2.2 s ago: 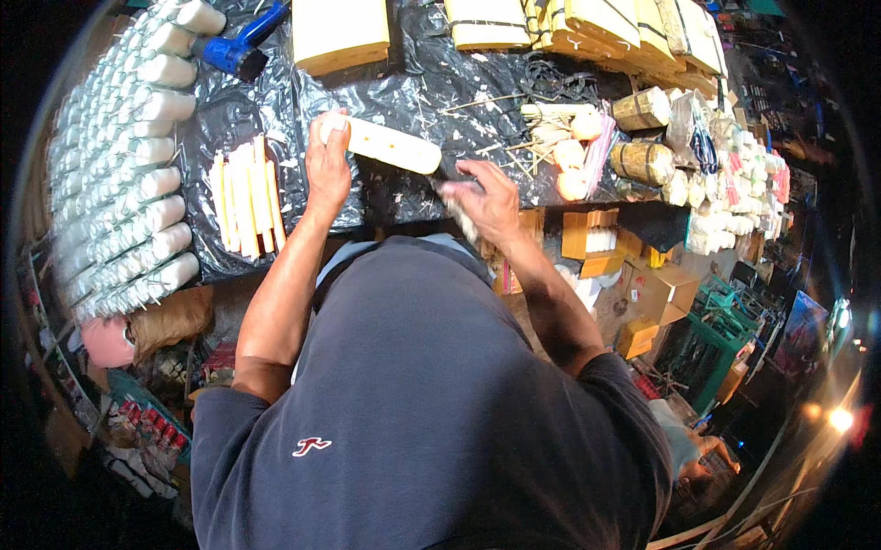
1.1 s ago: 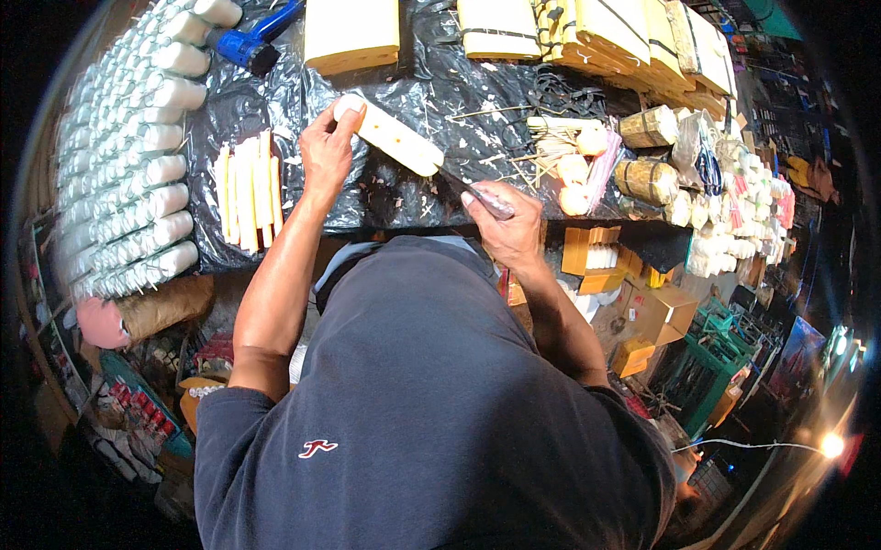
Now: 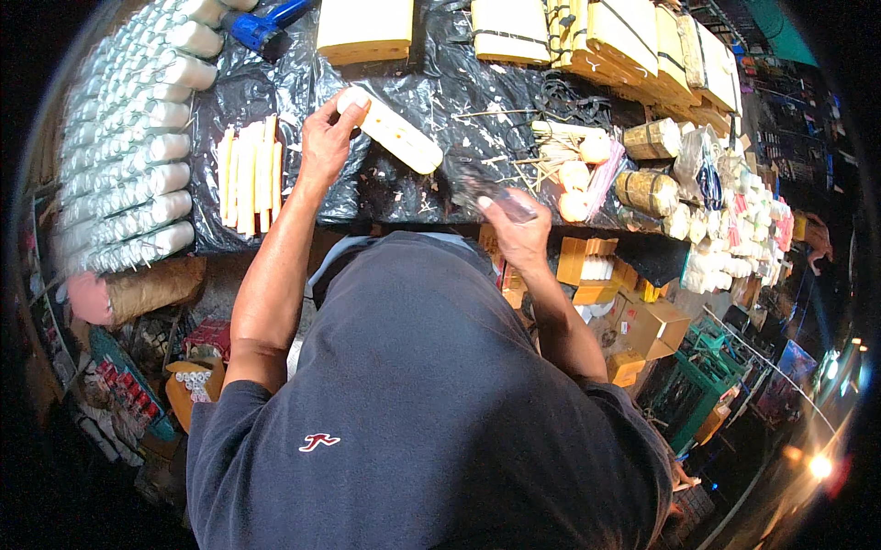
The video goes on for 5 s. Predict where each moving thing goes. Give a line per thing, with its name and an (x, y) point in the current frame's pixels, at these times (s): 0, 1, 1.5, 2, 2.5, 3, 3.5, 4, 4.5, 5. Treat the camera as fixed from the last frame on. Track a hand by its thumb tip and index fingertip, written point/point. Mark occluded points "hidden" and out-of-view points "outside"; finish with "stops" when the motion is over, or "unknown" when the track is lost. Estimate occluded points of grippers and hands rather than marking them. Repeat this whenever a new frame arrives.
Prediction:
yellow grooved candle mold half: (390, 136) (369, 152) (345, 167) (363, 170) (353, 175) (349, 172) (343, 174) (292, 182) stops
yellow grooved candle mold half: (398, 126) (412, 109) (442, 110) (459, 114) stops
bunch of orange taper candles: hidden hidden (356, 172) (372, 172) (370, 174) (382, 161) (379, 167) (259, 174) (246, 191) (249, 158)
left hand: (359, 103)/(358, 94) (372, 148)/(345, 119) (321, 182)/(312, 152) (336, 182)/(321, 183) (338, 189)/(313, 199) (395, 211)/(377, 169) (368, 185)/(358, 170) (228, 140)/(231, 148) (224, 163)/(223, 175) (254, 173)/(234, 175)
right hand: (481, 199)/(488, 200) (446, 124)/(438, 107) (501, 99)/(485, 91) (494, 110)/(510, 97) (414, 162)/(422, 158) (419, 153)/(423, 168) (409, 132)/(406, 134) (254, 197)/(253, 179) (241, 205)/(235, 198) (379, 130)/(378, 119)

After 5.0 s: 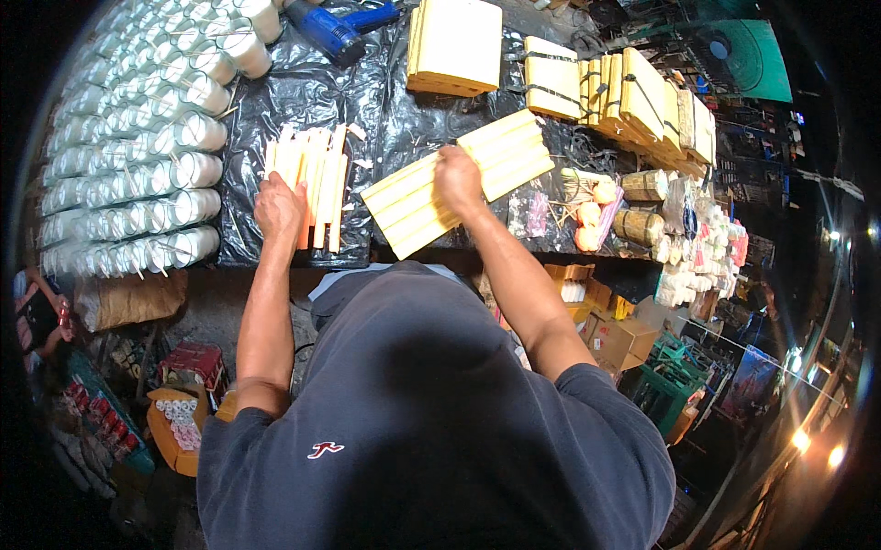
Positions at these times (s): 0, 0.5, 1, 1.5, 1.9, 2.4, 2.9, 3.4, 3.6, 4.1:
yellow grooved candle mold half: (412, 206) (412, 206) (413, 199) (416, 199) (416, 199) (419, 202) (458, 180) (496, 170) (496, 193) (510, 193)
bunch of orange taper candles: (286, 168) (286, 161) (281, 186) (281, 186) hidden hidden hidden hidden hidden hidden
bunch of orange taper candles: (507, 153) (512, 150) (509, 149) (516, 143) (273, 162) (276, 164) (275, 173) stops
left hand: (301, 184)/(277, 182) (329, 186)/(309, 173) (466, 169)/(457, 138) (516, 162)/(509, 133) (286, 177)/(260, 184) (288, 176)/(264, 180) (407, 192)/(402, 152) (436, 189)/(447, 155) (435, 206)/(447, 171) (452, 210)/(462, 175)
right hand: (441, 160)/(438, 151) (469, 154)/(469, 154) (467, 150)/(471, 152) (541, 134)/(533, 140) (434, 197)/(438, 195) (446, 214)/(444, 219) (492, 198)/(508, 185) (471, 150)/(511, 110) (489, 137)/(492, 118) (495, 134)/(486, 122)

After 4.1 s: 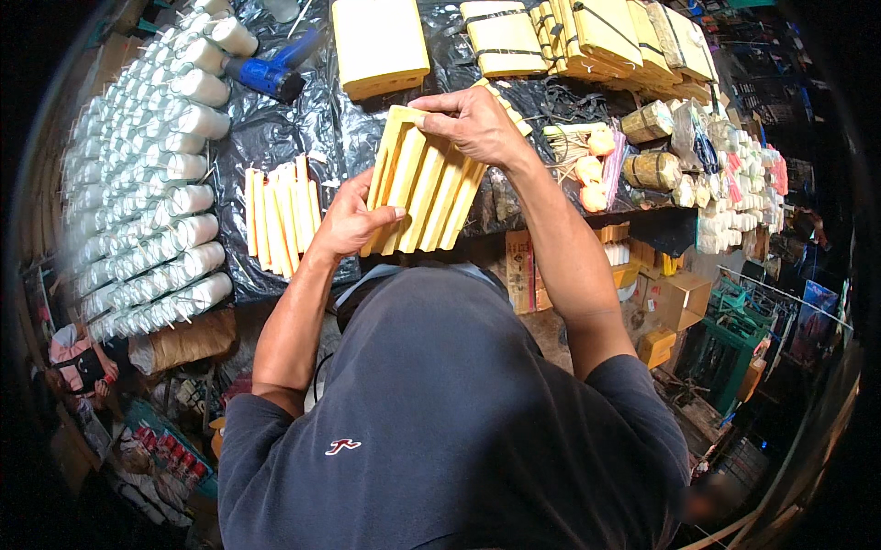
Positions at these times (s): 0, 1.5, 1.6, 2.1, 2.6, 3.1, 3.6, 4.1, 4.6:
yellow grooved candle mold half: (424, 181) (365, 202) (369, 206) (367, 222) (362, 226) (361, 227) (360, 224) (368, 215) (375, 228)
metal scraper with pink handle: (496, 202) (516, 183) (516, 183) (425, 219) (395, 209) (387, 194) (448, 179) (449, 220) (427, 183)
left hand: (403, 210)/(408, 171) (317, 233)/(326, 187) (320, 238)/(327, 192) (349, 244)/(350, 214) (355, 244)/(353, 213) (358, 242)/(356, 212) (351, 245)/(349, 207) (356, 236)/(356, 199) (346, 248)/(352, 208)
right hand: (417, 120)/(413, 110) (493, 207)/(528, 181) (494, 207)/(532, 175) (446, 234)/(432, 212) (394, 223)/(404, 209) (385, 212)/(392, 198) (448, 182)/(443, 162) (449, 204)/(449, 187) (408, 166)/(443, 153)

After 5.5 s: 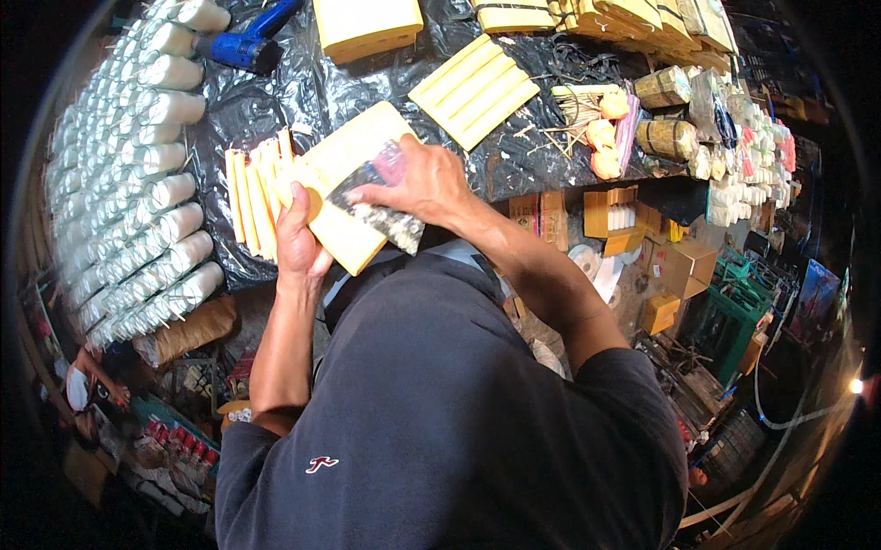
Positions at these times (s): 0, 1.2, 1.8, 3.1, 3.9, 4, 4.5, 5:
yellow grooved candle mold half: (352, 183) (316, 203) (425, 163) (471, 96) (402, 39) (377, 8) outside outside
yellow grooved candle mold half: (474, 92) (474, 92) (474, 92) (481, 122) (422, 59) (391, 31) (368, 41) (362, 47)
metal scraper with pink handle: (379, 199) (415, 182) hidden (415, 167) (415, 167) (415, 167) (415, 167) (428, 167)
yellow two-piece candle mold: (513, 14) (513, 14) (513, 14) (513, 14) (513, 14) (513, 14) (513, 14) outside
black rubber band: (513, 7) (513, 7) (513, 7) (513, 7) (513, 7) (513, 7) (513, 7) (490, 8)
left hand: (299, 182)/(322, 160) (310, 241)/(301, 201) (389, 166)/(404, 129) (438, 115)/(413, 114) (378, 74)/(367, 59) (374, 43)/(359, 32) (366, 11)/(365, 41) (416, 129)/(410, 152)
right hand: (361, 185)/(403, 151) (405, 172)/(435, 153) (470, 149)/(486, 118) (495, 86)/(495, 81) outside/(461, 1) outside outside (492, 16)/(493, 12)

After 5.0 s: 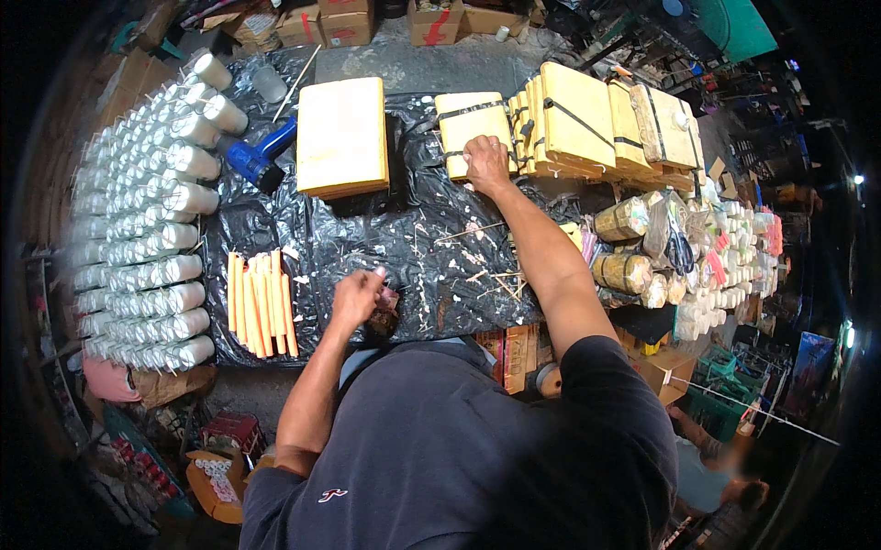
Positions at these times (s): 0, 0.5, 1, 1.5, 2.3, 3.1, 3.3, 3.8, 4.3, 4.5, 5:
metal scraper with pink handle: (384, 307) (363, 288) (385, 310) (385, 310) (385, 310) (375, 309) (372, 308) (367, 308) (425, 313) (430, 326) (418, 337)
yellow two-piece candle mold: (475, 131) (478, 130) (466, 173) (449, 199) (443, 235) (401, 286) (381, 286) (290, 315) (334, 312) (368, 308) (381, 313)
black rubber band: (457, 153) (502, 162) (457, 216) (516, 250) (502, 248) (502, 248) hidden hidden hidden hidden hidden
black rubber band: (469, 109) (476, 111) (470, 168) (463, 174) (471, 218) hidden hidden hidden hidden hidden hidden
left hand: (382, 269)/(377, 285) (401, 289)/(394, 286) (476, 188)/(453, 185) (457, 195)/(442, 185) (424, 259)/(420, 241) (377, 286)/(381, 268) (352, 325)/(351, 285) (257, 348)/(264, 322) (301, 342)/(308, 309) (335, 334)/(345, 303) (352, 333)/(364, 306)
right hand: (462, 157)/(465, 152) (450, 151)/(459, 144) (445, 220)/(459, 211) (480, 255)/(490, 249) (491, 210)/(475, 210) (425, 278)/(419, 265) (414, 275)/(404, 267) (371, 319)/(384, 295) (436, 302)/(434, 284) (444, 314)/(442, 295) (432, 366)/(434, 322)

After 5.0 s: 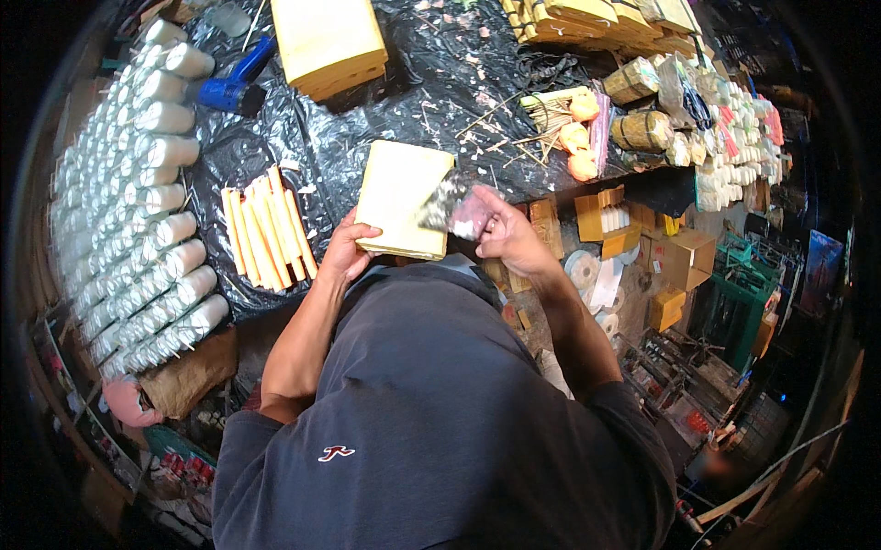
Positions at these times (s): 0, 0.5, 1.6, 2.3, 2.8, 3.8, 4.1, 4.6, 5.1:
metal scraper with pink handle: (456, 208) (427, 248) (431, 191) (428, 165) (445, 166) (404, 191) (409, 170) (391, 204) (366, 185)
yellow two-piece candle mold: (405, 199) (407, 197) (411, 199) (400, 192) (400, 191) (398, 187) (399, 188) (401, 182) (399, 177)
left hand: (376, 230)/(383, 201) (352, 198)/(388, 197) (378, 217)/(398, 204) (381, 229)/(379, 205) (390, 230)/(374, 200) (399, 231)/(371, 192) (399, 230)/(368, 190) (394, 225)/(361, 182) (396, 213)/(372, 195)
right hand: (476, 242)/(467, 194) (440, 262)/(433, 239) (443, 198)/(432, 179) (437, 179)/(433, 160) (457, 171)/(450, 160) (422, 196)/(404, 174) (424, 181)/(414, 164) (415, 218)/(390, 200) (385, 190)/(377, 174)

